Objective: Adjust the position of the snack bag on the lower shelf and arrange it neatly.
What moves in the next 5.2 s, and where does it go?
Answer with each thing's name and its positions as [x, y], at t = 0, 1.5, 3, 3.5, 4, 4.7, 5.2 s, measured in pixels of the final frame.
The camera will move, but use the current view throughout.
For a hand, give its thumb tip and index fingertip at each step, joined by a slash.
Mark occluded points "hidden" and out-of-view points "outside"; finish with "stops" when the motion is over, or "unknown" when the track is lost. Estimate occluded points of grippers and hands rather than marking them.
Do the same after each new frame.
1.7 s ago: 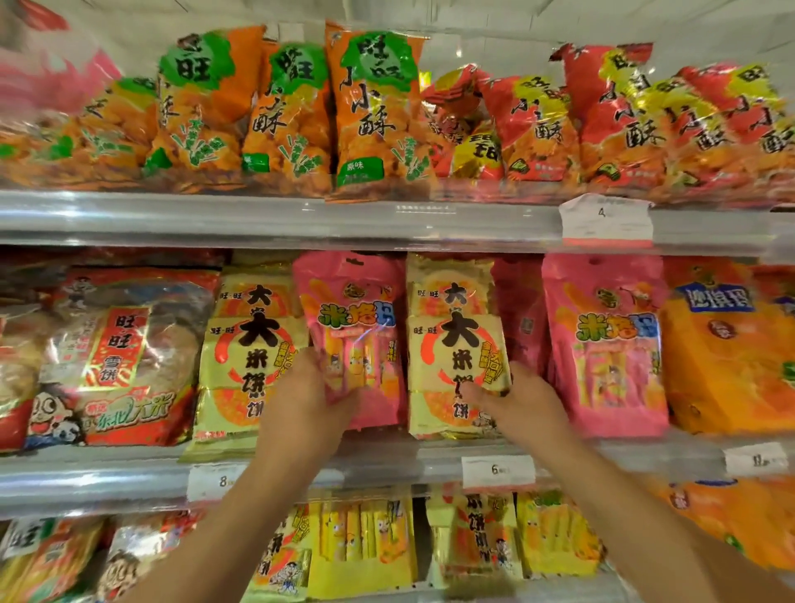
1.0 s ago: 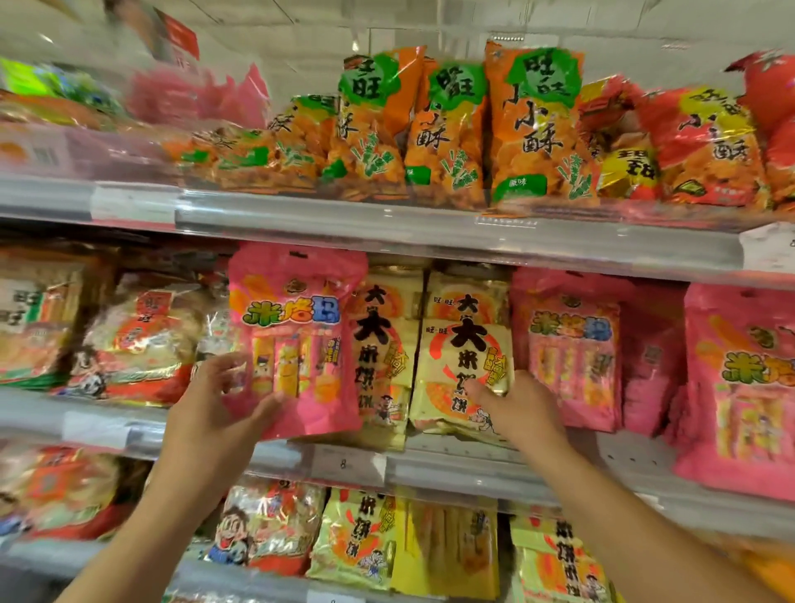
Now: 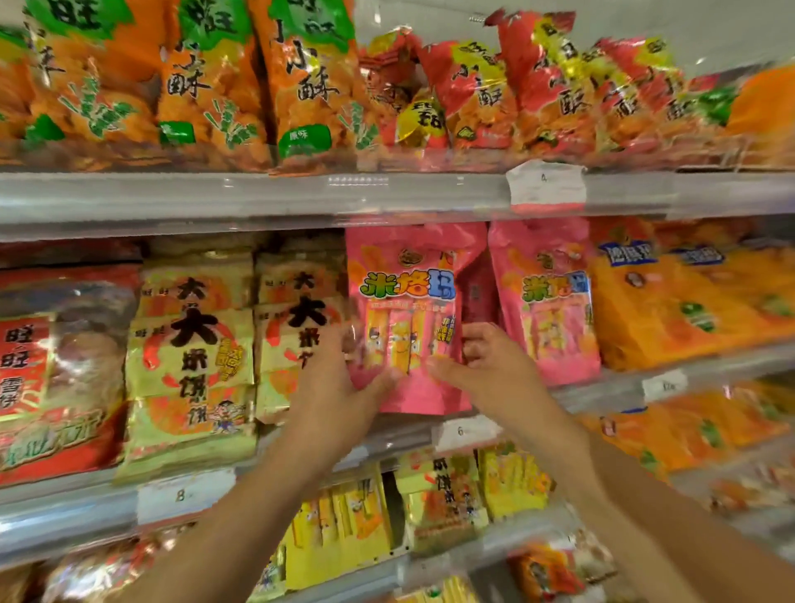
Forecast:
pink rice roll snack bag: [412, 313] [425, 336] stops
yellow rice roll snack bag: [335, 522] [335, 522] [314, 534] [221, 586] [208, 588] [431, 532] [440, 485]
pale green rice cracker bag: [441, 497] [441, 497] [431, 494] [369, 505] [344, 513] [330, 525] [330, 525]
left hand: [397, 369]/[370, 334] [354, 510]/[375, 442] [322, 555]/[268, 549] outside outside [418, 578]/[380, 536] [414, 495]/[405, 490]
right hand: [423, 363]/[448, 339] [486, 471]/[483, 413] [443, 513]/[461, 494] [377, 535]/[395, 515] [353, 539]/[387, 502] [452, 542]/[450, 528] [450, 483]/[458, 479]

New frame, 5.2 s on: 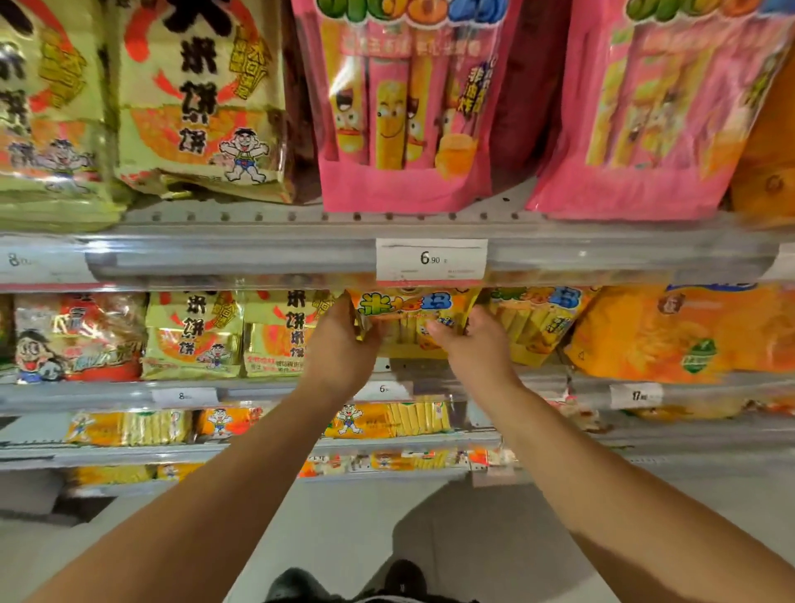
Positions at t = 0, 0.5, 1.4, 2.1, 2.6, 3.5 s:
yellow rice roll snack bag: [410, 318] [407, 323] [389, 324] hidden hidden hidden
left hand: [379, 322]/[370, 314] [359, 356]/[369, 316] [122, 489]/[134, 457] outside outside outside
right hand: [428, 319]/[440, 317] [426, 338]/[439, 330] [270, 411]/[251, 401] [39, 400]/[23, 353] [57, 405]/[52, 363] outside/[24, 314]

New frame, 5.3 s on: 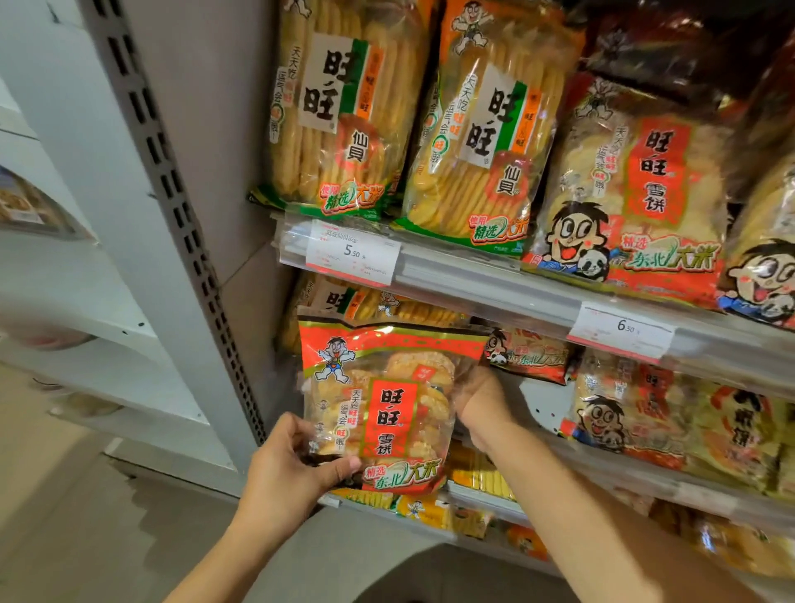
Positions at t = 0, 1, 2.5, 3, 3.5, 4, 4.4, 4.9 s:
clear and red snow cracker bag: [385, 408] [537, 374] [617, 403] stops
large orange-red snow cracker bag: [556, 490] [556, 490] [556, 490] [556, 490] [573, 471] [575, 493] [599, 563] outside
left hand: [359, 469]/[315, 450] [493, 385]/[489, 355] [634, 516]/[632, 448] [628, 550]/[628, 479] [586, 517]/[570, 493] [596, 493]/[563, 471] [618, 593]/[629, 578] outside
right hand: [450, 376]/[442, 366] [552, 364]/[557, 376] [788, 566]/[788, 513] [764, 587]/[775, 516] [635, 525]/[640, 505] [644, 500]/[651, 501] outside outside

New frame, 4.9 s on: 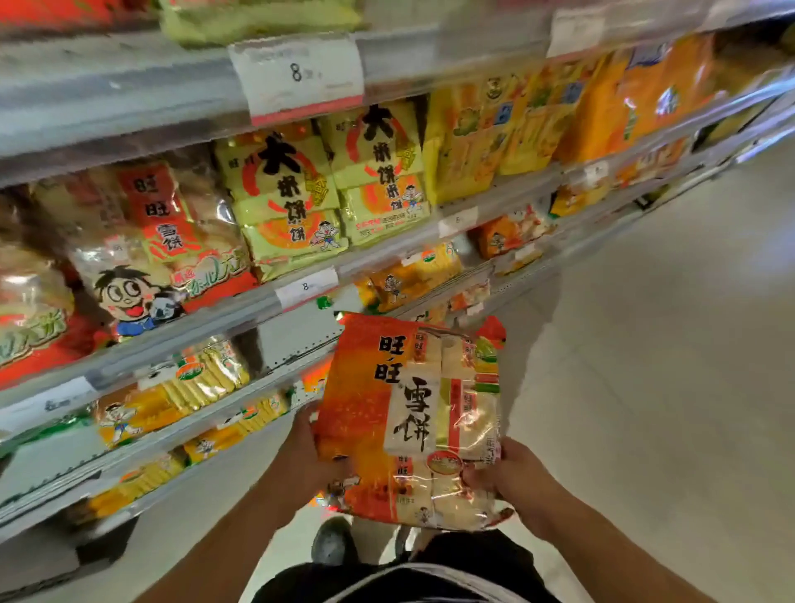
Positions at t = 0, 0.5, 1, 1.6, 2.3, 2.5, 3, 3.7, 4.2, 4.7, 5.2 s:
large orange-red snow cracker bag: [414, 420] [563, 390] [692, 387] [701, 282] [672, 232] [679, 214] [684, 204] [696, 198] [673, 189] [586, 167] [575, 180]
large yellow-orange senbei bag: hidden [585, 184] [585, 184] [585, 184] [585, 184] [585, 184] [586, 183] [613, 182] [633, 233] [621, 278] [619, 266]
left hand: [360, 466]/[331, 408] [560, 385]/[528, 344] [700, 385]/[679, 351] [701, 274]/[681, 249] [699, 229]/[661, 227] [660, 205]/[652, 216] [585, 185]/[575, 184] [626, 170]/[600, 172] [649, 233]/[626, 242] [635, 280]/[624, 290] [634, 267]/[619, 276]
right hand: [464, 489]/[458, 451] [645, 444]/[637, 426] [790, 419]/[780, 415] [772, 269]/[764, 273] [724, 210]/[718, 206] [725, 199]/[719, 194] [724, 198]/[713, 196] [737, 201]/[720, 200] [701, 196]/[705, 187] [610, 158]/[601, 162] [598, 173]/[591, 174]

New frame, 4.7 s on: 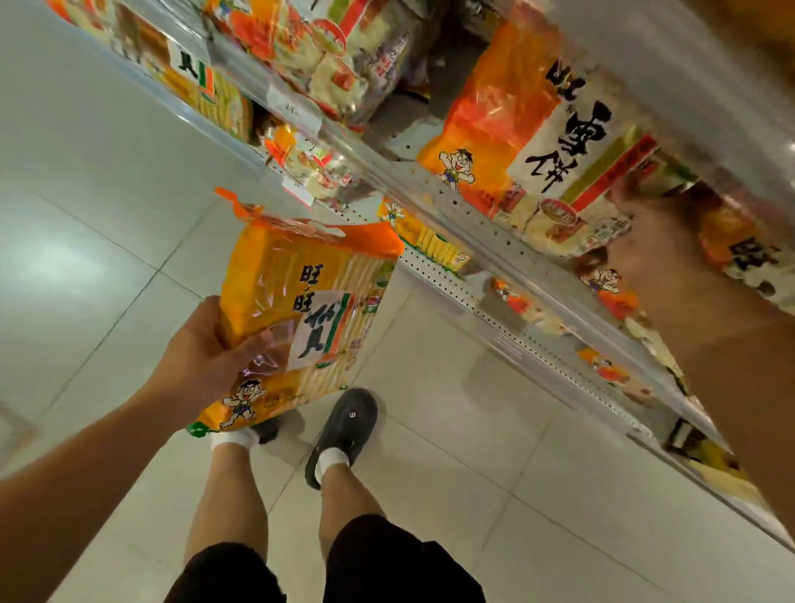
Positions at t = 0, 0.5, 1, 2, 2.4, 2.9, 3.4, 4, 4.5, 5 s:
large orange-red snow cracker bag: [559, 143] [525, 152] [516, 160] stops
large yellow-orange senbei bag: [304, 321] [336, 312] [291, 309] outside outside outside outside outside outside outside
left hand: [274, 330]/[247, 316] [308, 320]/[282, 300] [238, 316]/[225, 291] outside outside outside outside outside outside outside
right hand: [608, 173]/[602, 183] [566, 189]/[577, 199] [472, 285]/[485, 284] outside outside outside outside outside outside outside

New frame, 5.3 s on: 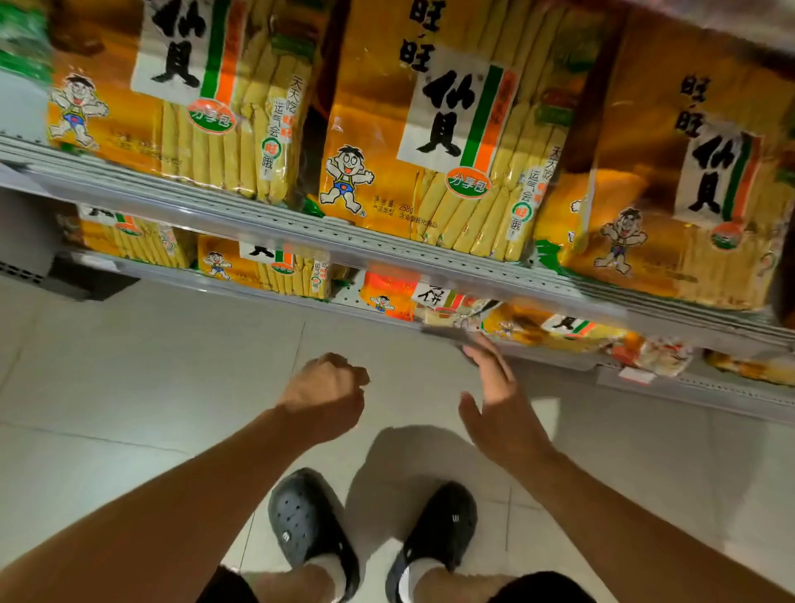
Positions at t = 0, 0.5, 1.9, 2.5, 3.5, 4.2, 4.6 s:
large orange-red snow cracker bag: [422, 300] [422, 300] [453, 464] hidden hidden outside outside
left hand: [357, 383]/[373, 362] [386, 312]/[362, 278] [386, 503]/[356, 487] unknown
right hand: [461, 379]/[461, 340] [455, 338]/[471, 323] [492, 543]/[512, 508] unknown

